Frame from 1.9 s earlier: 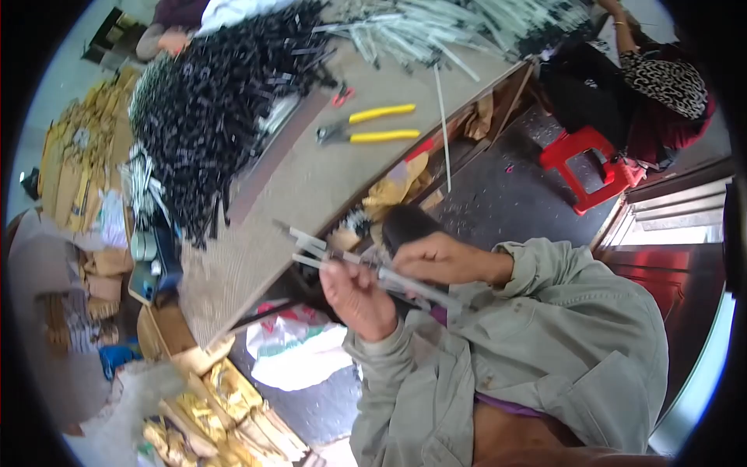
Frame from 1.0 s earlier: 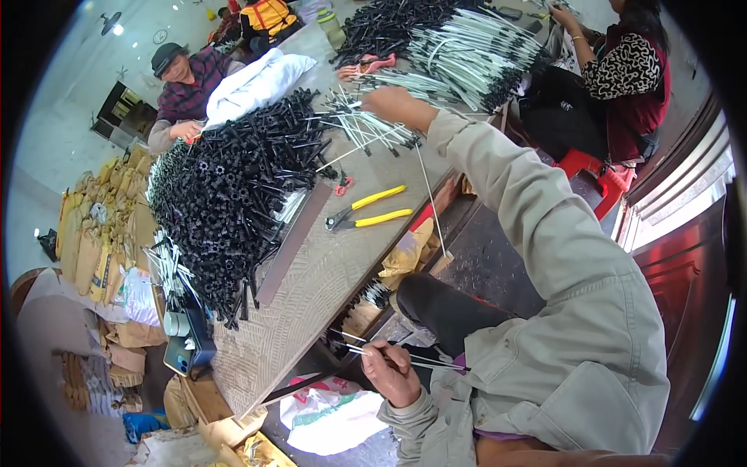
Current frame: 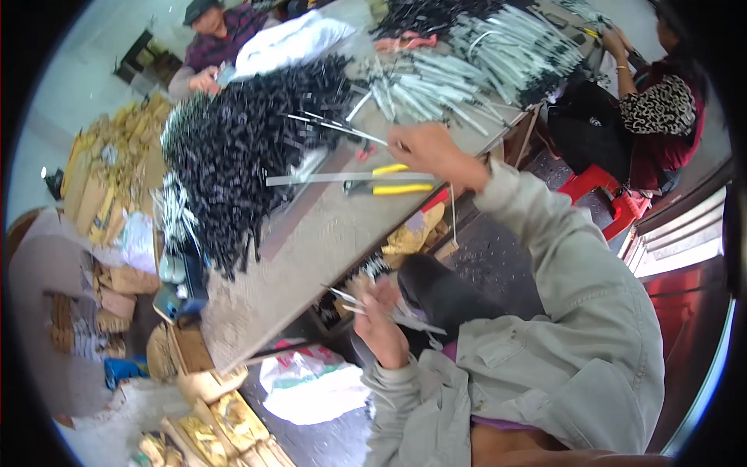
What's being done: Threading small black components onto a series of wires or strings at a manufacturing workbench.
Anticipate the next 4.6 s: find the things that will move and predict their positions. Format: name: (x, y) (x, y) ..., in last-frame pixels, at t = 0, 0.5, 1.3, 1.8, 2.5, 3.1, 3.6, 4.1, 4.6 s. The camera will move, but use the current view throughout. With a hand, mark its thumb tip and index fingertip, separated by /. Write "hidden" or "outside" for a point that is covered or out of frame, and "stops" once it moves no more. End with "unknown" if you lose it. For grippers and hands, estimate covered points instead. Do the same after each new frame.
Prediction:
bundle of white and black umbrella ribs: (373, 309) (343, 296) (341, 322) (379, 321) (433, 253) (372, 298) (328, 345) (352, 321) (395, 313)
white umbrella ribs with black tips: (350, 132) (392, 265) hidden hidden hidden hidden hidden hidden hidden
white umbrella ribs with black tips: hidden hidden (420, 60) (417, 47) (469, 225) (435, 290) hidden hidden hidden
white umbrella ribs with black tips: hidden hidden hidden hidden hidden hidden (413, 58) (408, 55) (446, 41)
left hand: (364, 296)/(367, 278) (319, 284)/(334, 288) (312, 325)/(326, 313) (362, 307)/(381, 315) (418, 233)/(433, 218) (353, 280)/(357, 274) (284, 377)/(272, 355) (343, 320)/(355, 313) (392, 303)/(410, 293)
right hand: (393, 149)/(397, 146) (413, 300)/(420, 298) (431, 69)/(438, 67) (438, 56)/(442, 62) (532, 267)/(524, 281) (489, 293)/(485, 296) (422, 68)/(424, 69) (417, 62)/(423, 62) (449, 9)/(446, 24)

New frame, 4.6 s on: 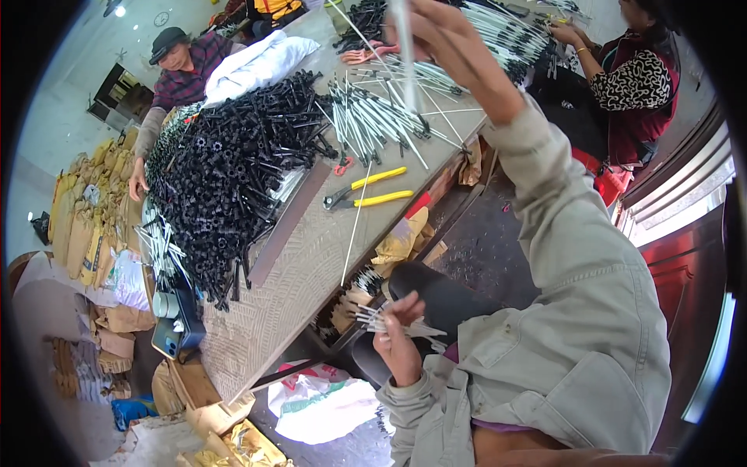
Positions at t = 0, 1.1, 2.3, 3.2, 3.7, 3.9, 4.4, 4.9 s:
bundle of white and black umbrella ribs: (391, 325) (327, 374) (405, 336) (393, 343) (363, 325) (366, 321) (348, 335) (329, 358)
white umbrella ribs with black tips: hidden hidden (409, 108) (406, 102) (409, 273) (366, 283) (336, 303) hidden
left hand: (386, 315)/(403, 302) (285, 409)/(280, 380) (404, 327)/(422, 328) (388, 331)/(401, 318) (347, 309)/(351, 286) (367, 309)/(367, 291) (335, 319)/(348, 321) (307, 363)/(291, 346)
right hand: (404, 14)/(402, 30) (354, 118)/(350, 122) (412, 55)/(414, 59) outside (411, 275)/(416, 261) (401, 315)/(397, 304) (349, 169)/(349, 165) (365, 118)/(370, 108)

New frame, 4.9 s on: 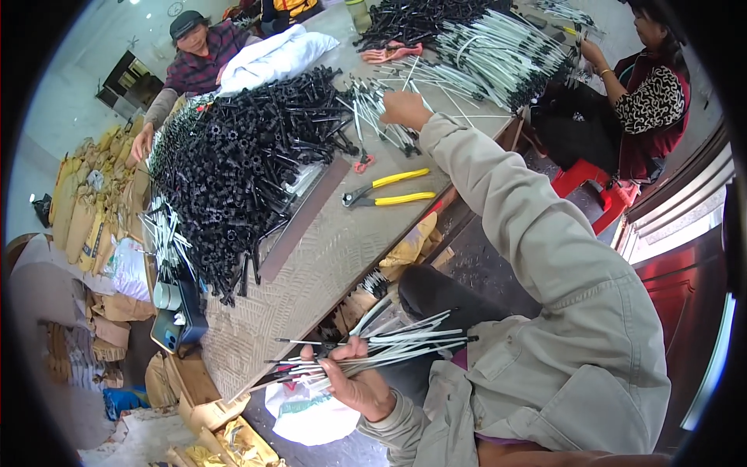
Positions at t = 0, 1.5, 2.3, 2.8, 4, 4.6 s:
bundle of white and black umbrella ribs: (344, 360) (384, 312) (408, 369) (380, 332) (355, 369) (394, 356)
white umbrella ribs with black tips: (379, 107) (401, 285) hidden hidden hidden hidden
white umbrella ribs with black tips: hidden hidden hidden (407, 64) (343, 334) hidden
left hand: (322, 364)/(304, 347) (364, 303)/(371, 283) (406, 414)/(397, 400) (394, 328)/(394, 310) (355, 351)/(337, 339) (412, 348)/(406, 338)
right hand: (385, 117)/(390, 108) (441, 288)/(449, 279) (409, 119)/(409, 120) (425, 68)/(427, 66) (431, 285)/(418, 281) (398, 359)/(400, 346)

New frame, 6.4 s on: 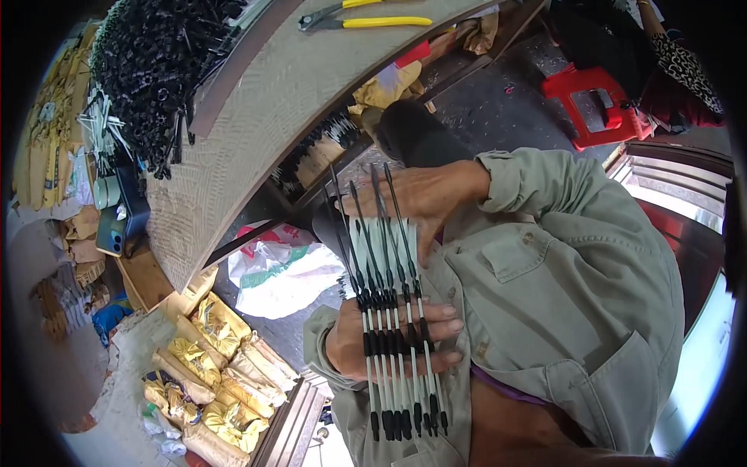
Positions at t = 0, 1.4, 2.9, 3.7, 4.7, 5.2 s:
bundle of white and black umbrella ribs: (391, 315) (373, 342) (391, 312) (307, 170) (261, 171) (261, 169)
left hand: (391, 310)/(442, 313) (372, 406)/(402, 413) (394, 287)/(439, 293) (337, 185)/(339, 157) (288, 178)/(286, 155) (270, 177)/(271, 155)
right hand: (424, 263)/(351, 212) (391, 250)/(375, 251) (435, 289)/(351, 244) (242, 77)/(218, 68) (254, 3)/outside (241, 61)/(238, 60)

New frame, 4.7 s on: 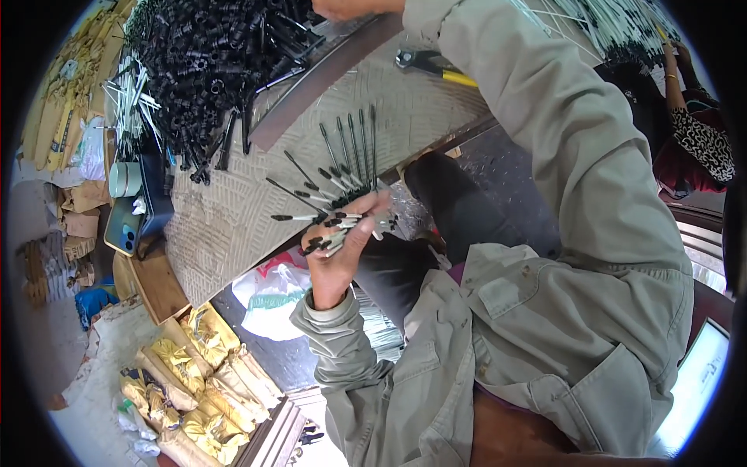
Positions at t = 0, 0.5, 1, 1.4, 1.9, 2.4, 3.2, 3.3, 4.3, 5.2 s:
bundle of white and black umbrella ribs: (342, 208) (347, 207) (360, 200) (348, 198) stops
thin metal wire: hidden hidden hidden hidden hidden hidden (403, 176) (402, 179) (353, 227) (349, 229)
left hand: (373, 222)/(371, 197) (358, 219)/(357, 194) (350, 226)/(331, 206) (346, 228)/(324, 208) (341, 229)/(324, 207) (345, 227)/(332, 210) (353, 232)/(352, 208) (350, 235)/(352, 209) (327, 243)/(337, 212) (331, 239)/(344, 221)
right hand: (343, 15)/(352, 6) (385, 94)/(374, 88) (423, 189)/(390, 191) (408, 204)/(379, 197) (410, 207)/(387, 192) (404, 206)/(377, 200) (392, 212)/(378, 196) (393, 212)/(380, 198) (394, 211)/(383, 202) (394, 232)/(375, 212)

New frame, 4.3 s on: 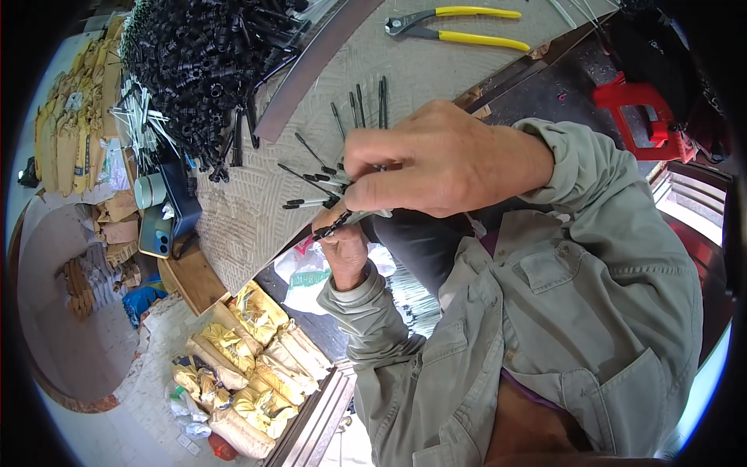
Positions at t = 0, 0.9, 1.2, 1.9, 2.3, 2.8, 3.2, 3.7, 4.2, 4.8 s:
bundle of white and black umbrella ribs: (343, 189) (345, 187) (343, 186) (339, 190) (331, 190) (333, 198) (374, 200) (375, 168) (369, 157) (377, 158)
thin metal wire: (341, 218) (338, 220) (338, 217) (329, 226) (328, 224) (335, 235) (382, 238) (369, 209) (354, 195) (370, 187)
left hand: (333, 230)/(347, 193) (336, 225)/(356, 201) (343, 224)/(362, 202) (321, 229)/(351, 203) (340, 223)/(358, 190) (390, 198)/(384, 188) (411, 213)/(406, 192) (406, 187)/(400, 165) (399, 181)/(395, 155) (406, 176)/(402, 153)
right hand: (384, 195)/(368, 189) (387, 216)/(361, 200) (385, 222)/(359, 204) (378, 212)/(356, 204) (369, 209)/(336, 201) (359, 209)/(315, 212) (371, 180)/(342, 187) (327, 87)/(316, 83) outside outside

